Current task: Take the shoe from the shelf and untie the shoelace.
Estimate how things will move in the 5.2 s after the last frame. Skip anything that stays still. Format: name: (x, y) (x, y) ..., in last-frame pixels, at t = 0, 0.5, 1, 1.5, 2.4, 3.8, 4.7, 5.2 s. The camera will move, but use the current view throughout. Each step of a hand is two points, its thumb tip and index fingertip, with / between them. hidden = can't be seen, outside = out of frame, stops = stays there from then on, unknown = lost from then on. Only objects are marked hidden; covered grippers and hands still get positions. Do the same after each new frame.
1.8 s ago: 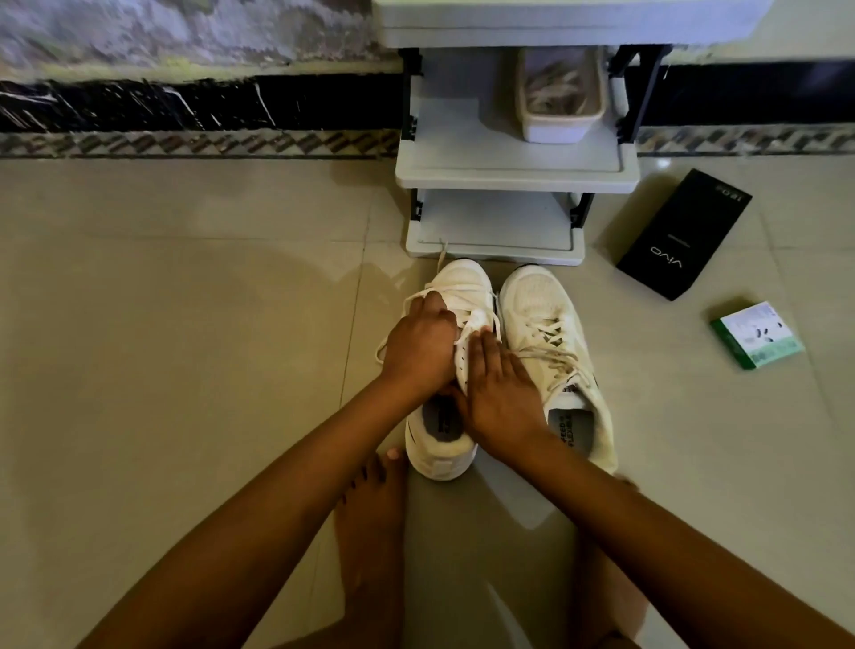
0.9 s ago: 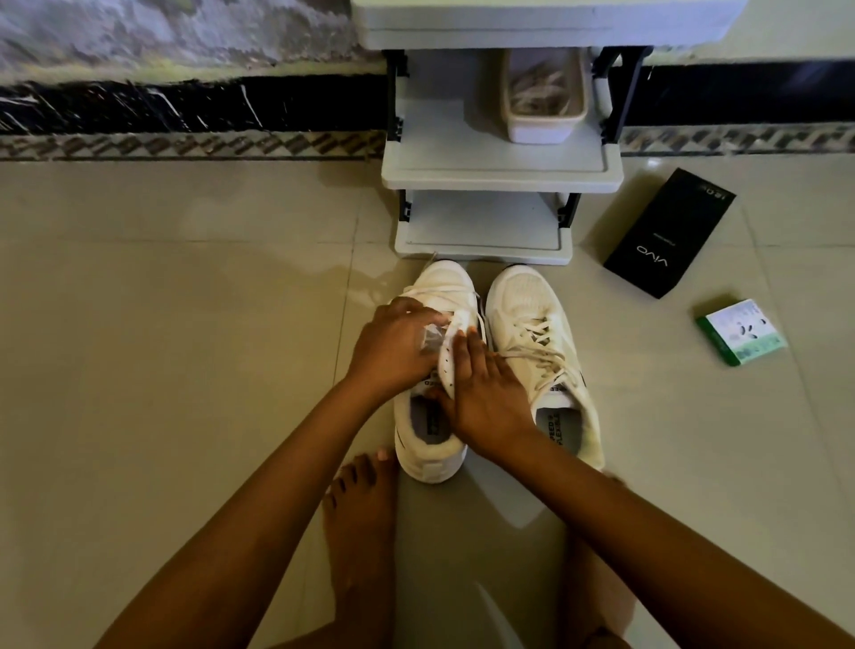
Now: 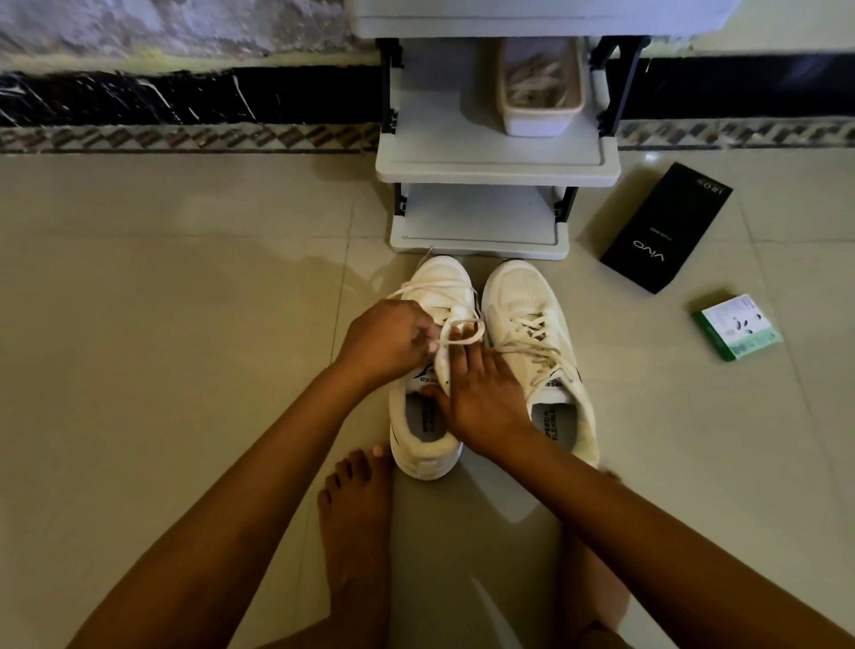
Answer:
white shoelace: (452, 327) (454, 336) (454, 308) (461, 329) (471, 326) (454, 309) (423, 321) (426, 321)
left hand: (436, 340)/(439, 337) (432, 327)/(433, 325) (445, 304)/(446, 300) (429, 322)/(431, 323) (437, 340)/(439, 322) (432, 297)/(442, 295) (432, 383)/(421, 326) (443, 381)/(430, 329)
right hand: (427, 385)/(464, 363) (421, 378)/(453, 332) (424, 375)/(456, 323) (419, 375)/(454, 323) (422, 384)/(457, 369) (421, 378)/(451, 322) (421, 344)/(430, 317) (420, 346)/(428, 324)

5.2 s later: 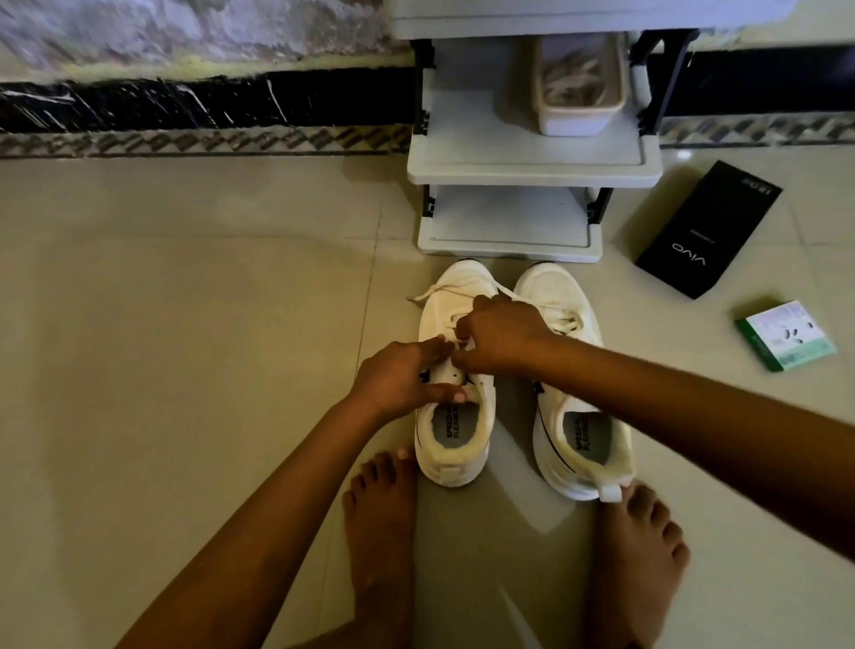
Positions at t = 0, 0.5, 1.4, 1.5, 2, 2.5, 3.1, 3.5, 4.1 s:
white shoelace: (454, 324) (458, 315) (453, 319) (454, 319) (448, 321) (450, 339) (451, 338) (418, 309) (433, 317)
right hand: (448, 350)/(456, 327) (442, 334)/(444, 333) (451, 313)/(456, 322) (447, 320)/(447, 325) (438, 321)/(444, 333) (464, 342)/(464, 331) (458, 344)/(463, 325) (425, 310)/(422, 314) (448, 328)/(451, 331)

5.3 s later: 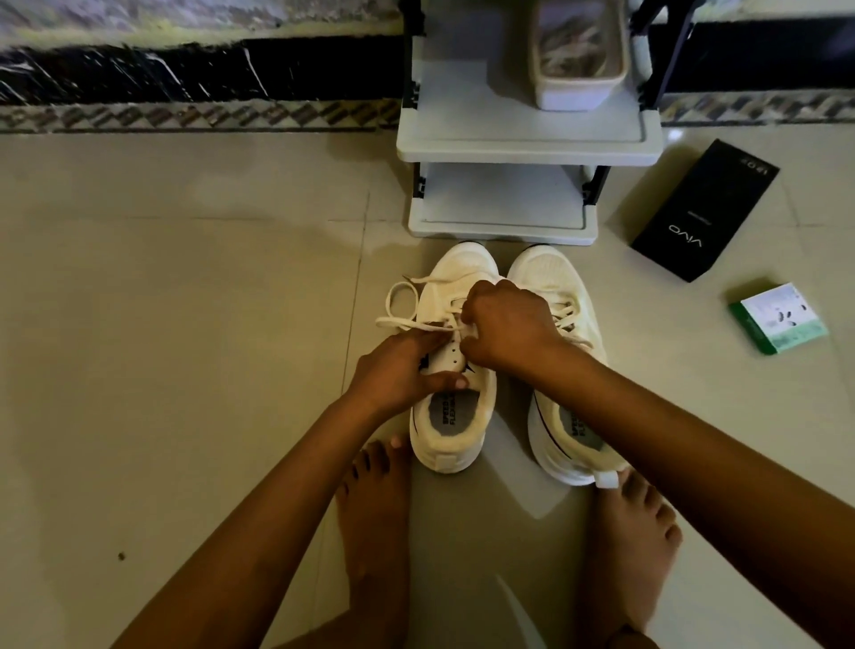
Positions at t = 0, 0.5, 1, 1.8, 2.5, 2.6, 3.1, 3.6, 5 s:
white shoelace: (422, 318) (424, 278) (419, 287) (410, 296) (411, 294) (413, 294) (415, 294) (417, 299) (414, 307)
right hand: (458, 333)/(462, 302) (432, 258)/(422, 256) (449, 347)/(463, 299) (442, 314)/(457, 301) (439, 317)/(444, 287) (457, 329)/(463, 299) (419, 298)/(426, 287) (425, 302)/(430, 310) (446, 315)/(451, 306)

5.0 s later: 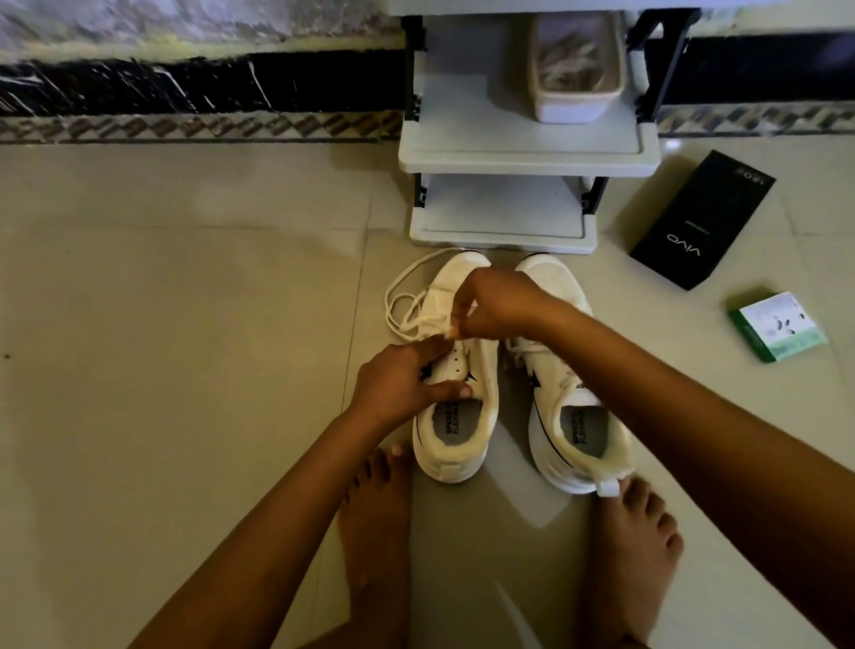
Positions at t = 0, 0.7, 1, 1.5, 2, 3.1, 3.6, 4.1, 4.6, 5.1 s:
white shoelace: (415, 316) (414, 310) (410, 311) (410, 310) (398, 293) (403, 288) (408, 281) (413, 284) (417, 285) (467, 305)
left hand: (471, 383)/(454, 332) (470, 382)/(452, 330) (470, 384)/(453, 331) (470, 383)/(451, 328) (456, 375)/(447, 335) (460, 346)/(453, 318) (450, 317)/(445, 313) (456, 327)/(456, 319) (459, 341)/(464, 301) (475, 328)/(473, 312)
right hand: (448, 324)/(452, 315) (438, 310)/(446, 313) (444, 332)/(447, 309) (451, 304)/(457, 310) (466, 381)/(479, 300) (444, 376)/(483, 313) (446, 380)/(481, 315) (442, 381)/(479, 314) (452, 387)/(483, 314) (452, 381)/(480, 312)

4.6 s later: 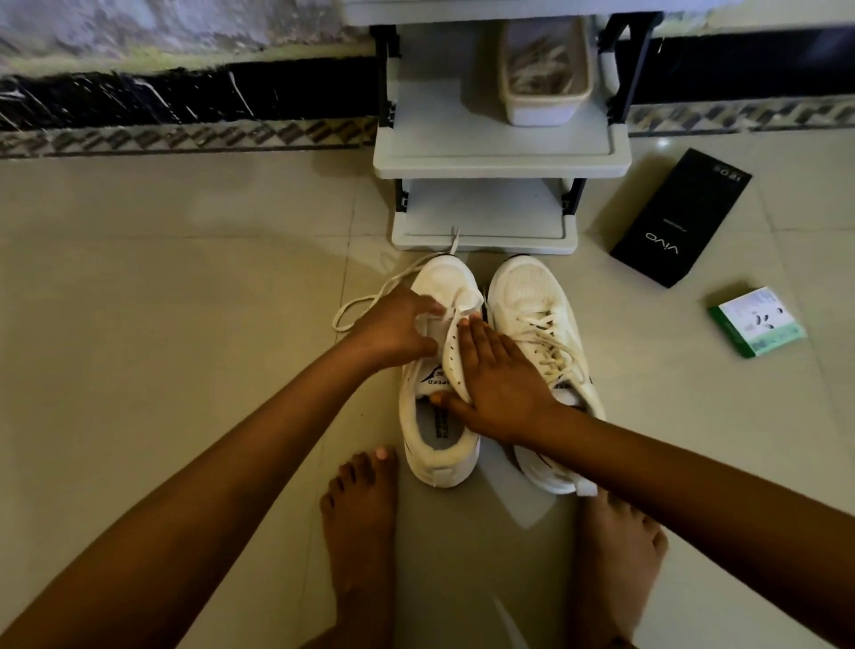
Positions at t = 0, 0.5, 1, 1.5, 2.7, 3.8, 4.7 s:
white shoelace: (395, 289) (443, 308) (465, 318) (458, 309) (451, 317) (459, 324) (442, 230)
left hand: (438, 344)/(444, 304) (451, 331)/(450, 315) (456, 315)/(463, 324) (438, 328)/(429, 321) (427, 322)/(432, 320) (423, 326)/(430, 306) (433, 266)/(422, 206)
right hand: (431, 390)/(462, 317) (430, 384)/(460, 315) (429, 383)/(462, 321) (426, 383)/(462, 317) (428, 385)/(461, 318) (427, 381)/(457, 320) (416, 371)/(459, 310)

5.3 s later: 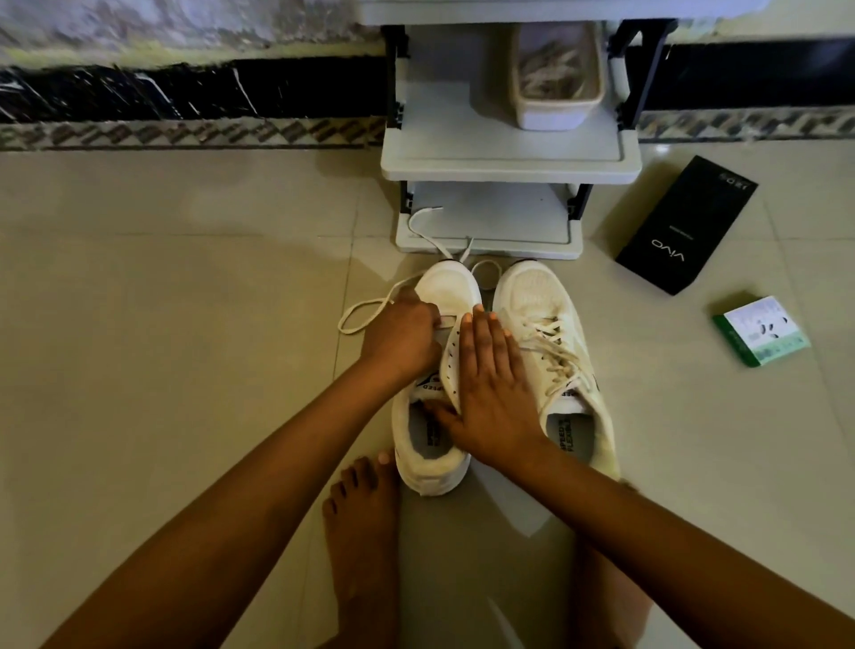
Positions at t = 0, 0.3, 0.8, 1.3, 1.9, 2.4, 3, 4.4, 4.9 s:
white shoelace: (442, 317) (452, 324) (448, 323) (441, 321) (444, 312) (449, 320) (449, 316) (457, 324) (461, 329)
left hand: (437, 337)/(437, 316) (451, 332)/(451, 318) (450, 332)/(446, 326) (429, 325)/(419, 310) (450, 313)/(451, 316) (443, 325)/(440, 323) (428, 325)/(430, 321) (427, 319)/(432, 319) (426, 338)/(432, 319)

